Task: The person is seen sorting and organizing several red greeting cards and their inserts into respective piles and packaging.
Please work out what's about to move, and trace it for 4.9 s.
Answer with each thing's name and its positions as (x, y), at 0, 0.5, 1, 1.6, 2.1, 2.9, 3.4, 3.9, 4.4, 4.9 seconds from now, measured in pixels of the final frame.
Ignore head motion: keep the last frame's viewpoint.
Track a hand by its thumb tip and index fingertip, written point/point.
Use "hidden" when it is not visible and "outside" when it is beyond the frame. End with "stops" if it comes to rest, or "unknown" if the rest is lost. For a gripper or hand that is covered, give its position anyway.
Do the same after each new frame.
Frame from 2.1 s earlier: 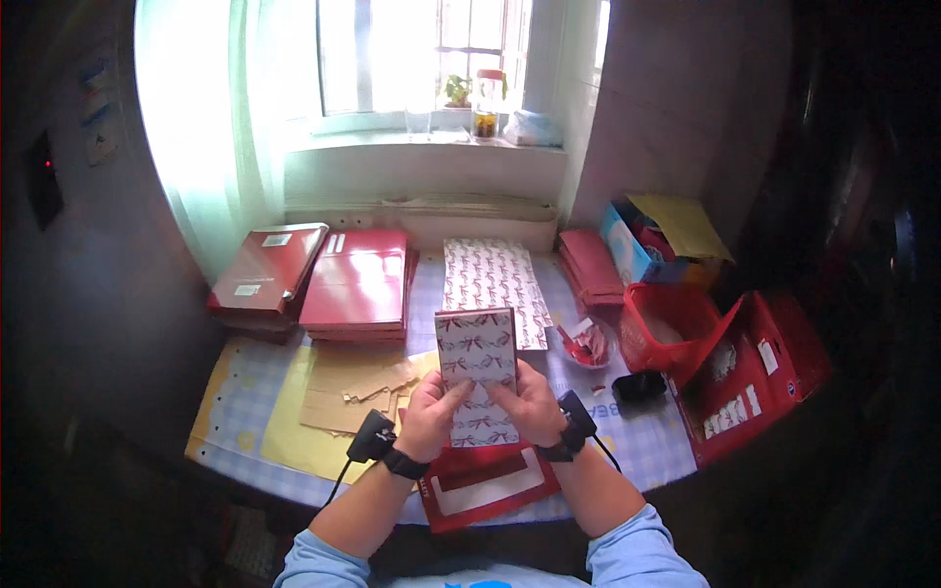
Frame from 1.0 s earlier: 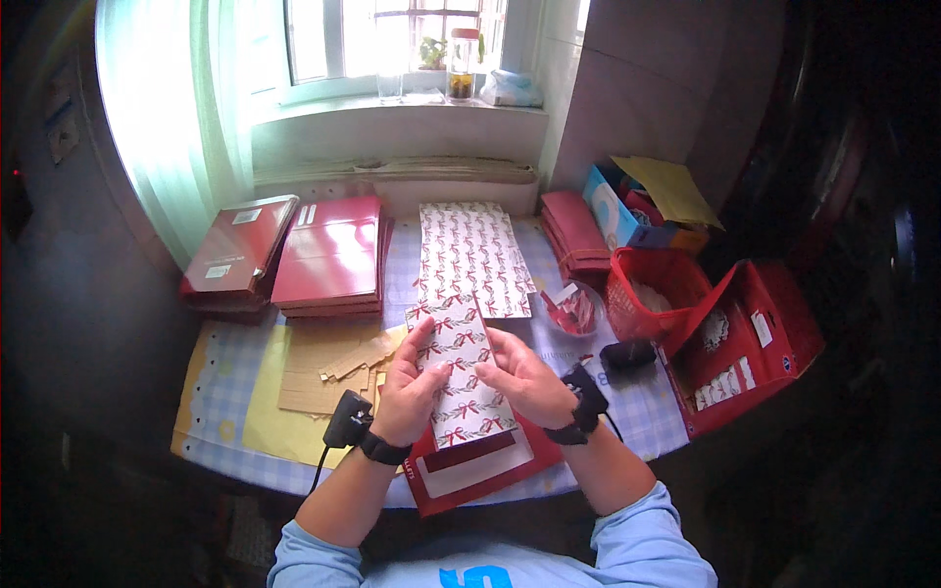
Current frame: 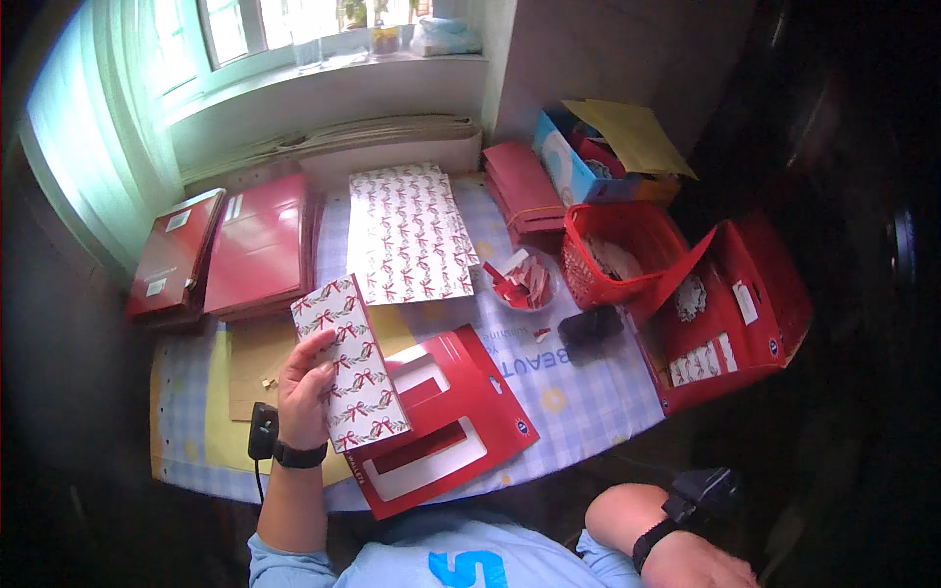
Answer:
stack of bow-patterned cards: (351, 363) (308, 357) (223, 394) (221, 391) (241, 391) (269, 350) (269, 355) stops
red windowed packaging box: (434, 416) (436, 412) (417, 402) (437, 394) stops
left hand: (326, 371)/(329, 334) (280, 363)/(277, 321) (202, 401)/(190, 366) (204, 396)/(200, 378) (227, 394)/(230, 378) (253, 352)/(260, 335) (255, 355)/(259, 339) (257, 359)/(262, 344) stops

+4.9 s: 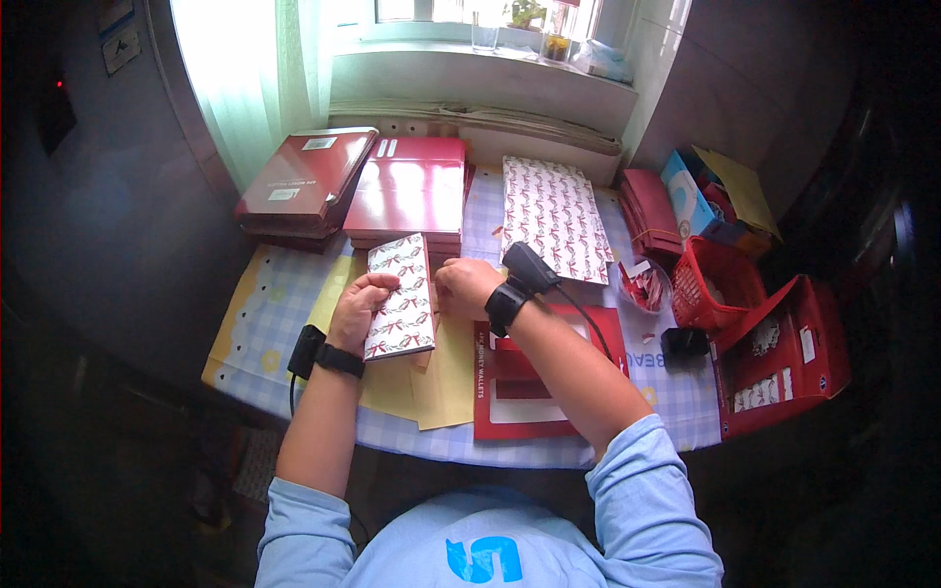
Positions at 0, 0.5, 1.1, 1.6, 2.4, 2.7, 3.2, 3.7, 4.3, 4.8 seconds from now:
stack of bow-patterned cards: (398, 295) (407, 297) (492, 385) (511, 398) (534, 399) (547, 405) (553, 405) (524, 377) (516, 353) (510, 355)
tiny adhesive foam square: hidden (460, 277) (507, 337) (519, 350) (543, 352) (556, 358) (561, 359) (524, 327) (512, 303) (506, 308)
left hand: (383, 293)/(395, 282) (394, 297)/(402, 259) (483, 387)/(477, 314) (498, 402)/(493, 329) (522, 408)/(519, 338) (537, 411)/(539, 345) (545, 413)/(553, 348) (510, 381)/(505, 313) (501, 352)/(491, 288) (494, 360)/(485, 295)
right hand: (447, 301)/(444, 294) (469, 280)/(470, 276) (518, 341)/(519, 329) (527, 351)/(529, 340) (554, 371)/(561, 361) (568, 381)/(569, 359) (569, 377)/(575, 359) (672, 357)/(672, 357) (675, 357)/(676, 353) (656, 368)/(667, 357)

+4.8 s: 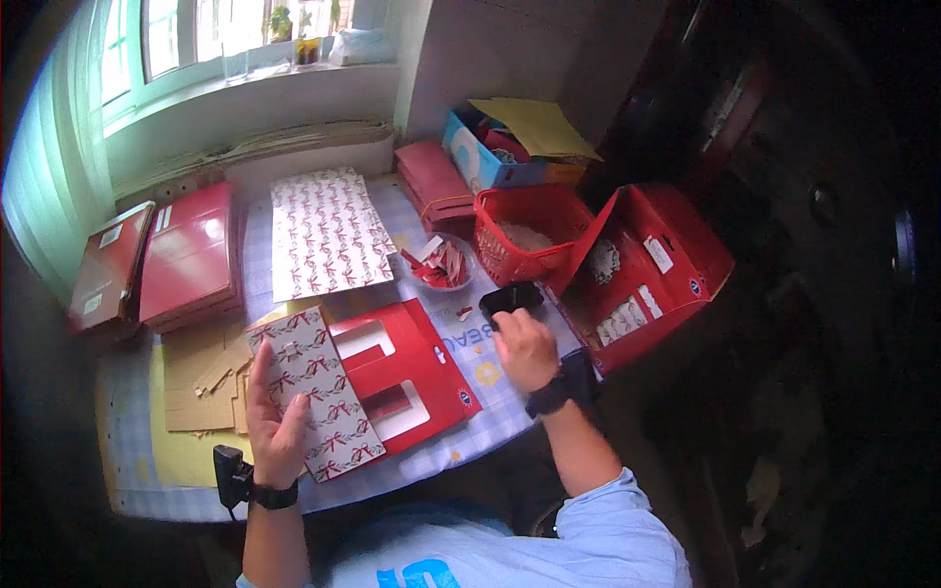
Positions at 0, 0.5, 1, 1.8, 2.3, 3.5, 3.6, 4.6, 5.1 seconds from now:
stack of bow-patterned cards: (315, 392) (316, 393) (317, 394) (320, 394) (319, 393) (322, 393) (322, 393) (320, 360) (317, 364)
small black device: (510, 303) (518, 299) (518, 300) (520, 300) (433, 225) (401, 218) stops
tiny adhesive foam square: (291, 348) (292, 347) (295, 349) (299, 350) (298, 349) (302, 348) (300, 348) (300, 309) (298, 319)
left hand: (302, 404)/(267, 343) (302, 404)/(268, 344) (306, 405)/(271, 344) (312, 404)/(284, 351) (310, 401)/(282, 349) (315, 399)/(289, 349) (314, 399)/(287, 350) (307, 366)/(286, 311) (307, 369)/(286, 320)
right hand: (494, 337)/(500, 323) (495, 322)/(503, 318) (498, 320)/(507, 319) (502, 323)/(510, 318) (464, 267)/(461, 256) (444, 217)/(443, 213) (451, 220)/(449, 216) (461, 265)/(457, 263) (455, 259)/(454, 254)

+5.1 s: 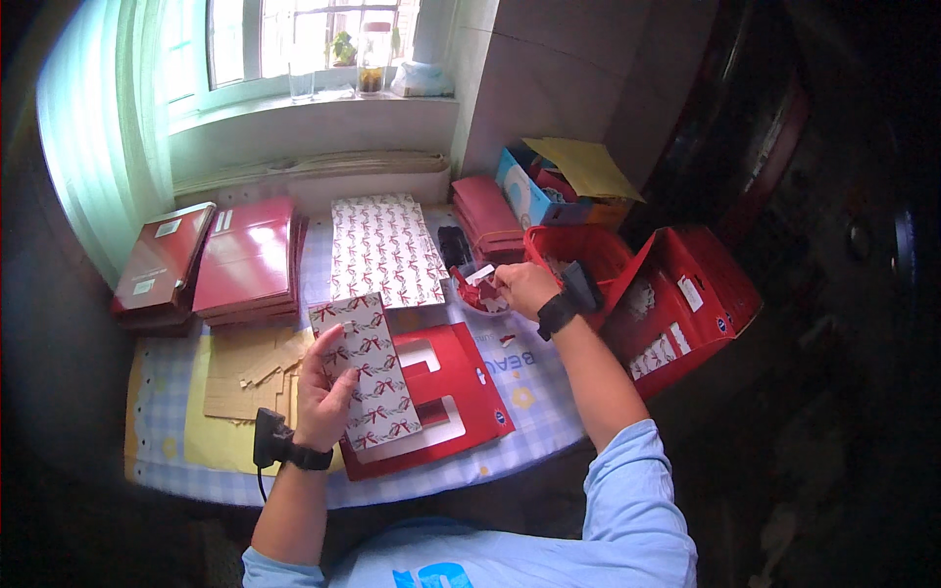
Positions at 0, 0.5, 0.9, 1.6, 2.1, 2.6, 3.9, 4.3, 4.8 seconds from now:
stack of bow-patterned cards: (365, 370) (366, 374) (367, 376) (377, 382) stops
small red label strip: hidden hidden hidden (413, 354) (393, 370) (390, 375) (393, 381) (388, 382) (385, 384)
tiny adhesive foam square: (351, 328) (353, 328) (356, 330) (366, 335) stops
left hand: (354, 375)/(340, 328) (355, 377)/(350, 337) (355, 382)/(366, 365) (378, 384)/(381, 371) (374, 382)/(380, 384) (384, 389)/(385, 373) (387, 393)/(386, 380) (371, 387)/(375, 381) (374, 383)/(376, 381)
right hand: (501, 288)/(500, 284) (502, 291)/(502, 289) (495, 304)/(486, 292) (422, 353)/(414, 339) (404, 377)/(396, 352) (405, 387)/(400, 367) (403, 384)/(397, 384) (422, 373)/(420, 365) (524, 307)/(524, 301)

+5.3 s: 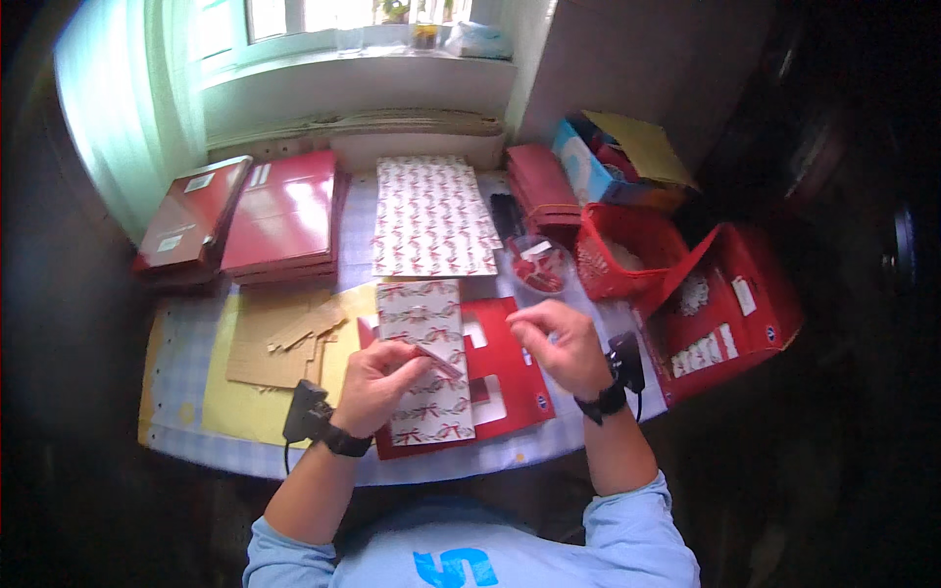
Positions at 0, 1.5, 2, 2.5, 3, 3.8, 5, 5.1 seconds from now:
stack of bow-patterned cards: (425, 362) (436, 371) (438, 378) (436, 378) (436, 377) (438, 384) (447, 384) (440, 379)
small red label strip: (440, 362) (453, 347) (444, 325) (439, 328) (437, 333) (438, 328) hidden hidden
left hand: (424, 363)/(426, 359) (434, 372)/(442, 370) (442, 385)/(426, 311) (442, 387)/(418, 304) (441, 391)/(418, 309) (422, 392)/(398, 299) (433, 379)/(436, 336) (419, 373)/(418, 327)
right hand: (522, 330)/(518, 320) (472, 357)/(469, 344) (462, 340)/(461, 326) (459, 341)/(454, 330) (462, 354)/(454, 333) (500, 335)/(488, 285) (460, 321)/(451, 301) (463, 307)/(453, 287)

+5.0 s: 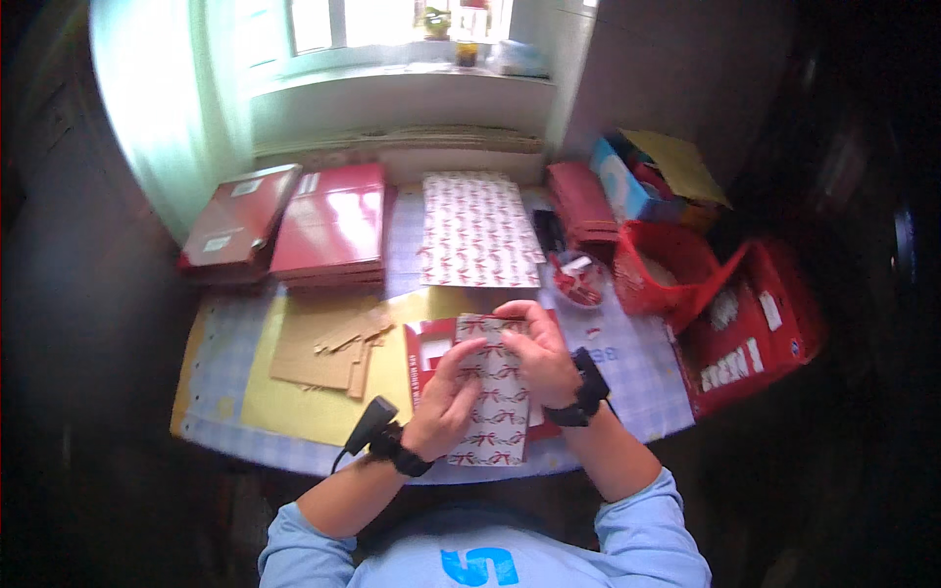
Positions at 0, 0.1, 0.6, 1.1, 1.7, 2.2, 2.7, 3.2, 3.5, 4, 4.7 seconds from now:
stack of bow-patterned cards: (490, 390) (484, 383) (317, 348) (343, 345) (345, 344) (350, 340) (350, 337) (348, 337) (349, 337) (418, 383) (475, 412)
tiny adhesive foam square: hidden hidden hidden hidden hidden hidden hidden hidden (391, 322) (453, 345) (481, 369)
left hand: (476, 384)/(482, 343) (464, 377)/(466, 333) (297, 337)/(285, 305) (322, 332)/(315, 304) (321, 332)/(315, 304) (342, 327)/(345, 321) (354, 329)/(345, 321) (350, 330)/(346, 323) (346, 331)/(343, 322) (422, 387)/(408, 318) (482, 417)/(468, 343)
right hand: (506, 330)/(497, 311) (509, 316)/(501, 297) (393, 323)/(394, 322) (389, 325)/(388, 321) (387, 331)/(389, 327) (384, 330)/(391, 324) (380, 327)/(394, 320) (388, 329)/(399, 325) (394, 320)/(402, 317) (459, 345)/(468, 336) (491, 365)/(491, 355)

